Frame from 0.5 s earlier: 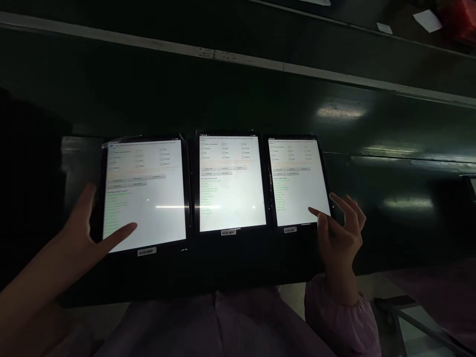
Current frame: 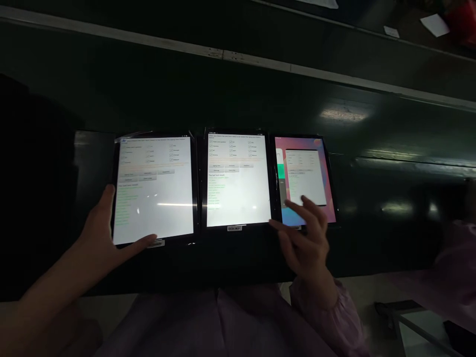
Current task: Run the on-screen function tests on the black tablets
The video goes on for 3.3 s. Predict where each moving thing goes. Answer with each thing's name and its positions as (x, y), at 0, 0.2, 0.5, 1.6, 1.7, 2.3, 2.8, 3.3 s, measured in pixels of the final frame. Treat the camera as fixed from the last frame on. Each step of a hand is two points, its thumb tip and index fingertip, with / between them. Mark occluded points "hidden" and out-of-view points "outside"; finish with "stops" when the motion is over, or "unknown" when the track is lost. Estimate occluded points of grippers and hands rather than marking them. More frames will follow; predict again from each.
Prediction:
right hand: (282, 225)/(270, 221) (253, 228)/(243, 225) (250, 230)/(242, 227) (239, 210)/(233, 198) (243, 209)/(236, 200) (277, 203)/(267, 197) (327, 218)/(313, 214) (333, 221)/(318, 217)

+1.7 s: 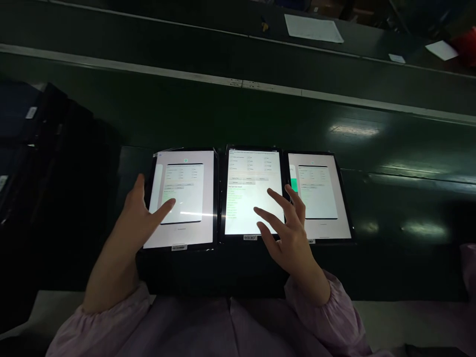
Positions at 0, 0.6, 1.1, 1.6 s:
left hand: (177, 196)/(138, 175) (181, 197)/(137, 172) (182, 196)/(132, 170) (173, 193)/(126, 171)
right hand: (259, 220)/(253, 210) (291, 216)/(282, 209) (340, 232)/(326, 227) (347, 236)/(331, 231)

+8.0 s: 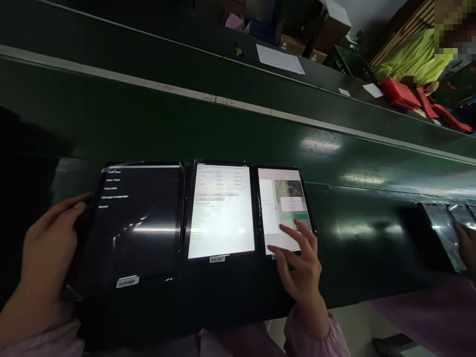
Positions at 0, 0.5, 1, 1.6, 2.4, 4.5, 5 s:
right hand: (279, 248)/(265, 248) (259, 240)/(245, 233) (279, 246)/(266, 246) (297, 246)/(281, 242) (301, 208)/(291, 200) (281, 203)/(269, 199) (245, 196)/(236, 197)

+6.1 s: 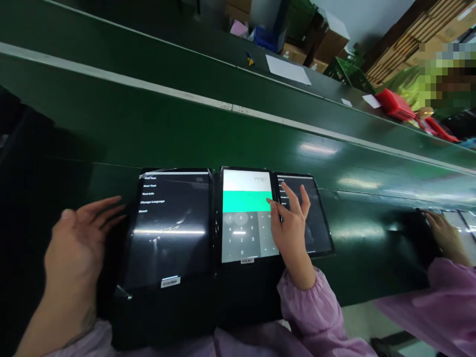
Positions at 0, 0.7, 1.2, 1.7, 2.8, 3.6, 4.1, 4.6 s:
left hand: (67, 198)/(108, 204) (93, 192)/(118, 203) (101, 198)/(129, 201) unknown
right hand: (273, 203)/(262, 206) (295, 196)/(283, 193) (295, 195)/(283, 191) (268, 200)/(257, 191) (232, 241)/(225, 236) (293, 233)/(281, 228) (297, 200)/(290, 194) (263, 196)/(257, 186)

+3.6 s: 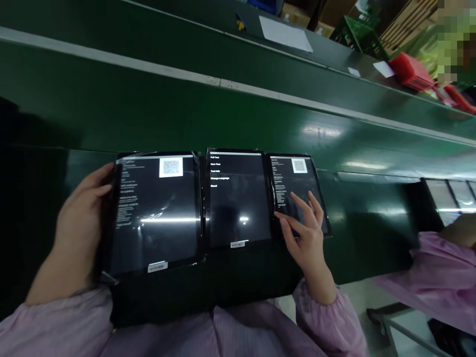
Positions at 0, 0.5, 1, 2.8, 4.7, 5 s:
tray of three black tablets: (238, 198) (238, 198) (238, 198) (246, 202) (289, 205) hidden
right hand: (287, 216)/(275, 212) (291, 182)/(285, 176) (254, 179)/(248, 168) (294, 187)/(288, 177) unknown

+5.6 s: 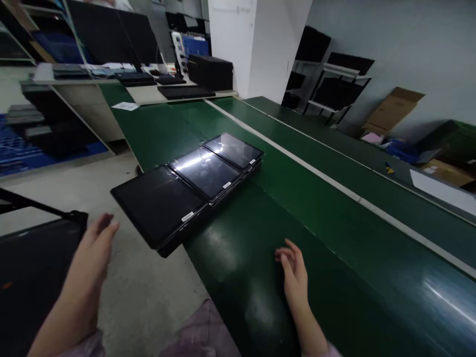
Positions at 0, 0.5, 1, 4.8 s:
left hand: (124, 214)/(117, 205) (153, 209)/(140, 211) (136, 215)/(146, 209) unknown
right hand: (281, 249)/(282, 241) (264, 152)/(259, 152) (268, 153)/(257, 154) outside/(383, 356)

